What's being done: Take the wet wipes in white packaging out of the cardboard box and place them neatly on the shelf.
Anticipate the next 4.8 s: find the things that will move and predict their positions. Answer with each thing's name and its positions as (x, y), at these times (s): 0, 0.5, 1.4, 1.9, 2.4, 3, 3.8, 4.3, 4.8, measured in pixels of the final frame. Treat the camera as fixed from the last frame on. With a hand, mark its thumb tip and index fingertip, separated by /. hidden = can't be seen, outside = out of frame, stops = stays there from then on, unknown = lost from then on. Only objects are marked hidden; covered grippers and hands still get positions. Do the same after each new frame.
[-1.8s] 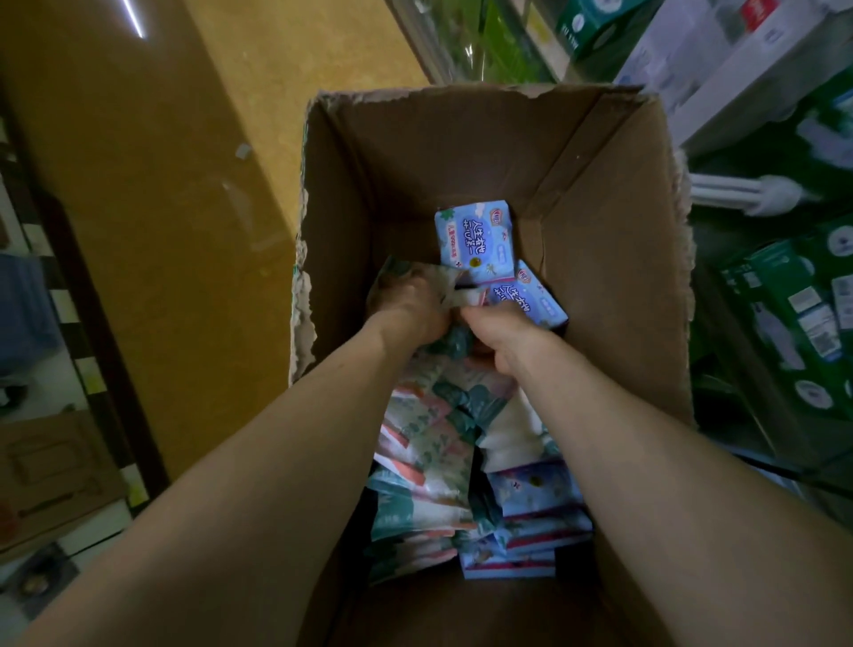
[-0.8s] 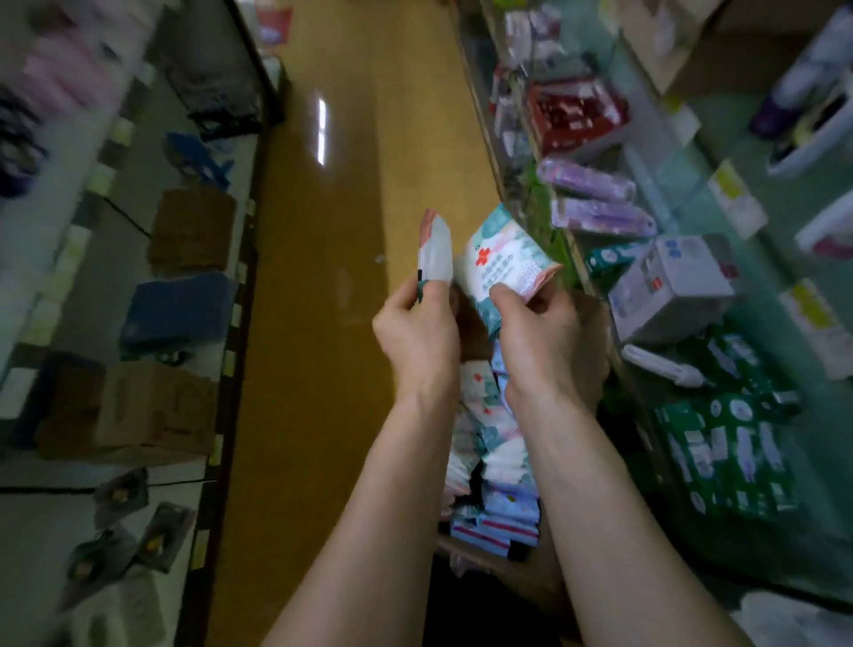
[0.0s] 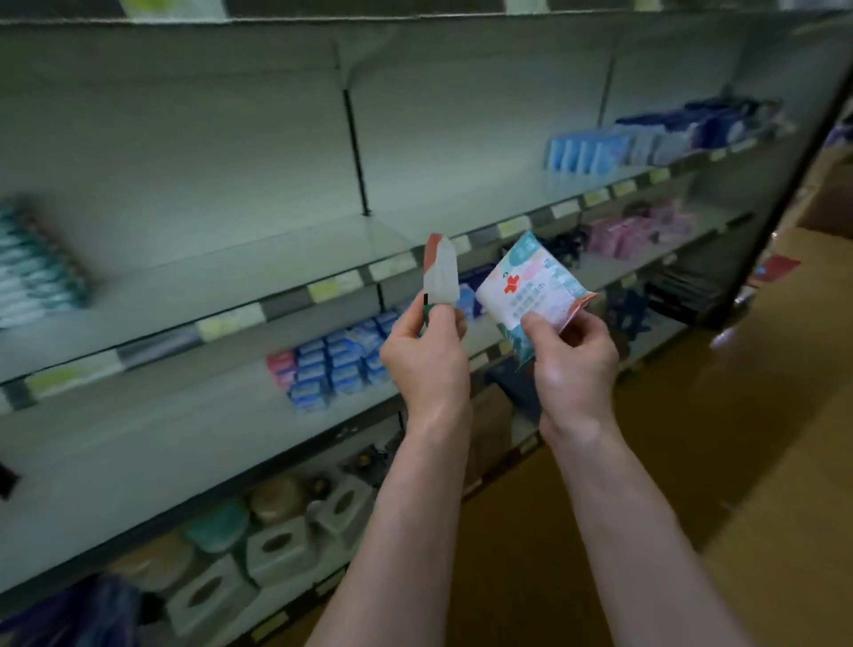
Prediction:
white and teal wet wipes pack: (533, 291) (280, 227) (171, 254) (159, 279) (151, 275) stops
white and teal wet wipes pack: (440, 273) (161, 228) (95, 236) (94, 248) (118, 250) (129, 255) (147, 267) (142, 259) (154, 255)
left hand: (448, 309)/(451, 287) (183, 258)/(186, 245) (114, 259)/(107, 243) (103, 270)/(99, 250) (109, 253)/(88, 258) (107, 286)/(116, 278) (125, 273)/(128, 268) (125, 275)/(122, 262) (140, 265)/(136, 255)
right hand: (531, 312)/(552, 300) (274, 243)/(287, 235) (179, 252)/(176, 247) (156, 269)/(167, 278) (149, 244)/(130, 241) (164, 244)/(158, 248) (172, 251)/(182, 264) (162, 273)/(165, 266) (166, 240)/(164, 242)

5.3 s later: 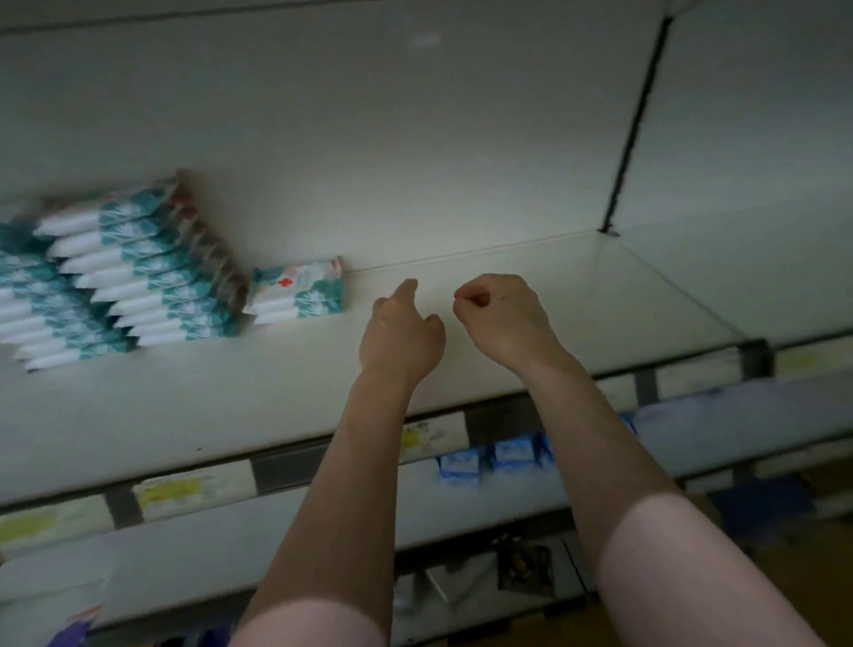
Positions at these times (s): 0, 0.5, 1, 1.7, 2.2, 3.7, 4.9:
left hand: (432, 310)/(409, 270) (620, 425)/(615, 366) outside unknown
right hand: (460, 293)/(452, 289) (671, 461)/(662, 459) unknown

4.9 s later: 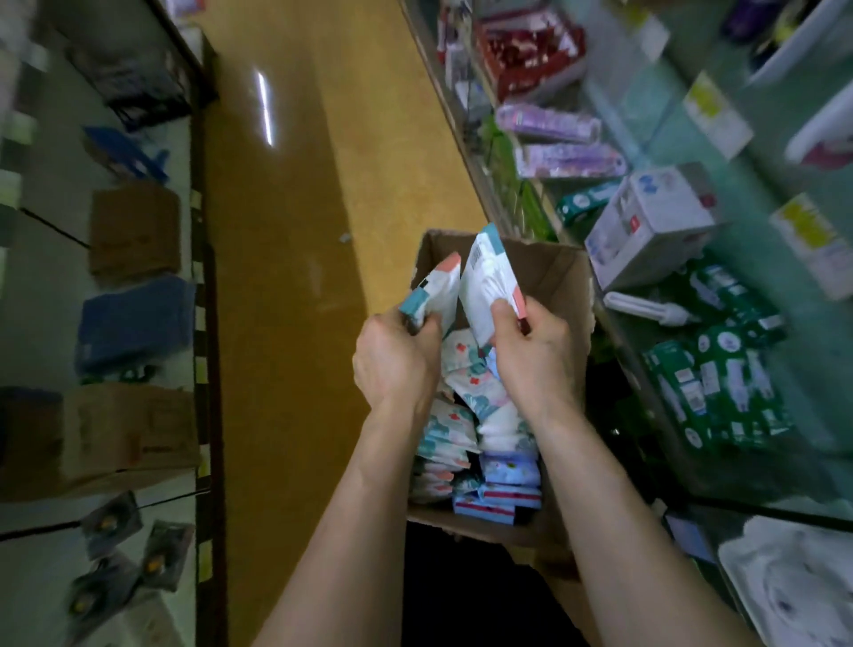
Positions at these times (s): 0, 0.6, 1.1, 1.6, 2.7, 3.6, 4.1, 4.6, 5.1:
white and teal wet wipes pack: (490, 283) outside hidden hidden hidden hidden hidden hidden hidden
white and teal wet wipes pack: (433, 295) outside hidden hidden hidden hidden hidden hidden hidden
left hand: (431, 307)/(418, 322) outside unknown
right hand: (501, 297)/(494, 325) outside unknown

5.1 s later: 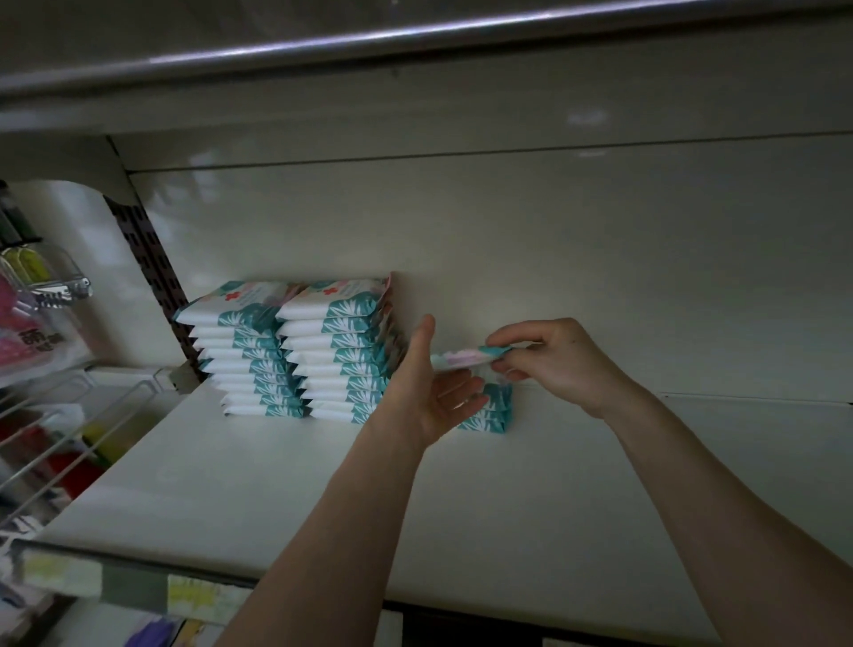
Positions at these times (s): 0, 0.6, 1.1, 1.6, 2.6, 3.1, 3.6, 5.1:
white and teal wet wipes pack: (469, 358) (468, 353) (484, 348) (461, 361) (459, 370) (495, 382) (457, 374) hidden
left hand: (443, 322)/(471, 356) (441, 353)/(449, 363) (455, 351)/(457, 363) (429, 373)/(429, 357) (438, 384)/(442, 356) (471, 385)/(470, 365) (555, 395)/(558, 360) unknown
right hand: (506, 358)/(486, 346) (513, 360)/(510, 357) (496, 359)/(479, 346) (484, 358)/(497, 333) (485, 386)/(476, 356) (514, 387)/(498, 381) (590, 411)/(581, 391) unknown

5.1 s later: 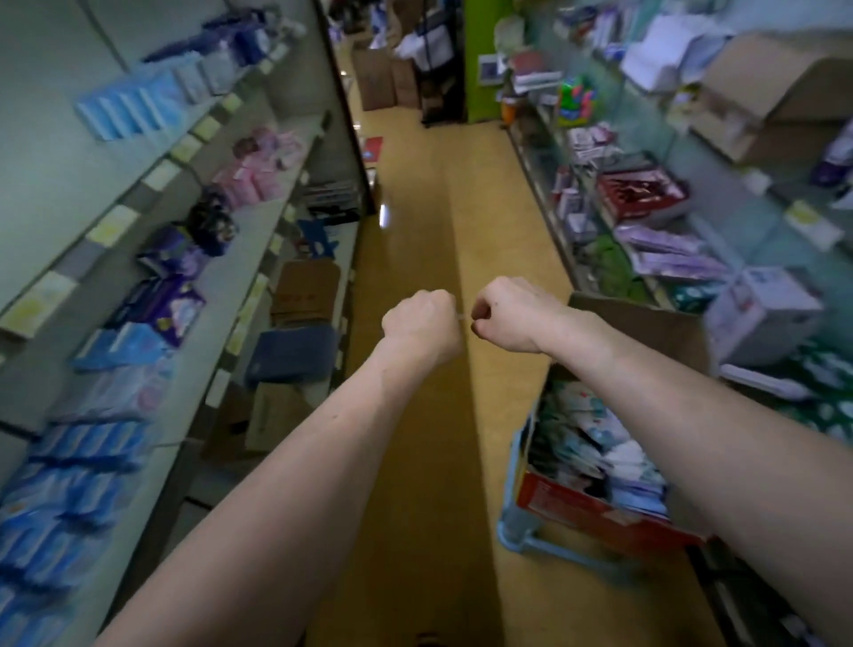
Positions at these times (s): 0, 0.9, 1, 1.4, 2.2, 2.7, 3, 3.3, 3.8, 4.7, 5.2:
white and teal wet wipes pack: hidden hidden hidden (582, 439) (599, 418) (625, 335) (575, 272) (437, 232) outside outside outside
white and teal wet wipes pack: hidden hidden hidden hidden (595, 425) (625, 358) (579, 310) (455, 282) (35, 419) outside outside
left hand: (443, 329)/(449, 304) (585, 392)/(583, 383) (582, 406)/(578, 400) (574, 435)/(558, 439) (594, 408)/(595, 416) (623, 331)/(620, 342) (572, 275)/(568, 283) (443, 239)/(437, 244) outside/(18, 350) outside outside
right hand: (475, 320)/(470, 320) (617, 398)/(618, 407) (612, 416)/(613, 423) (590, 443)/(598, 455) (601, 406)/(606, 412) (642, 323)/(640, 322) (589, 262)/(593, 253) (456, 227)/(460, 221) (11, 343)/(35, 318) outside outside

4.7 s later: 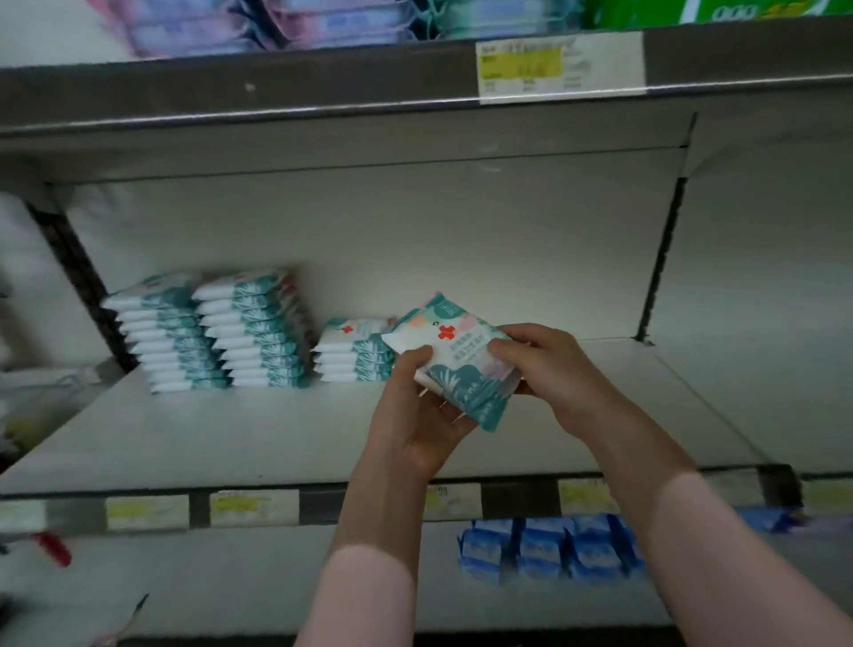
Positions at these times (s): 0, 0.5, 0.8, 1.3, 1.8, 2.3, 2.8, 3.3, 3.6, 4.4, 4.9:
white and teal wet wipes pack: (454, 355) (381, 338) (352, 336) (352, 319) (352, 319) (361, 333) stops
white and teal wet wipes pack: (453, 391) (376, 365) (349, 362) (320, 368) (325, 349) (348, 311) (354, 313) (355, 312) (352, 313) (345, 317) (345, 317)
left hand: (446, 350)/(465, 349) (387, 339)/(393, 338) (359, 341)/(359, 343) (323, 362)/(326, 359) (317, 349)/(323, 340) (333, 312)/(341, 315) (334, 325)/(327, 295) (347, 332)/(351, 296) (343, 332)/(344, 296) (350, 346)/(347, 316) (402, 387)/(396, 356)
right hand: (491, 344)/(483, 334) (424, 321)/(435, 318) (376, 333)/(378, 347) (382, 321)/(382, 316) (384, 313)/(396, 326) (374, 313)/(390, 291) (378, 313)/(391, 295) (375, 309)/(370, 340) (364, 307)/(381, 330) (391, 317)/(380, 310) (429, 375)/(424, 362)

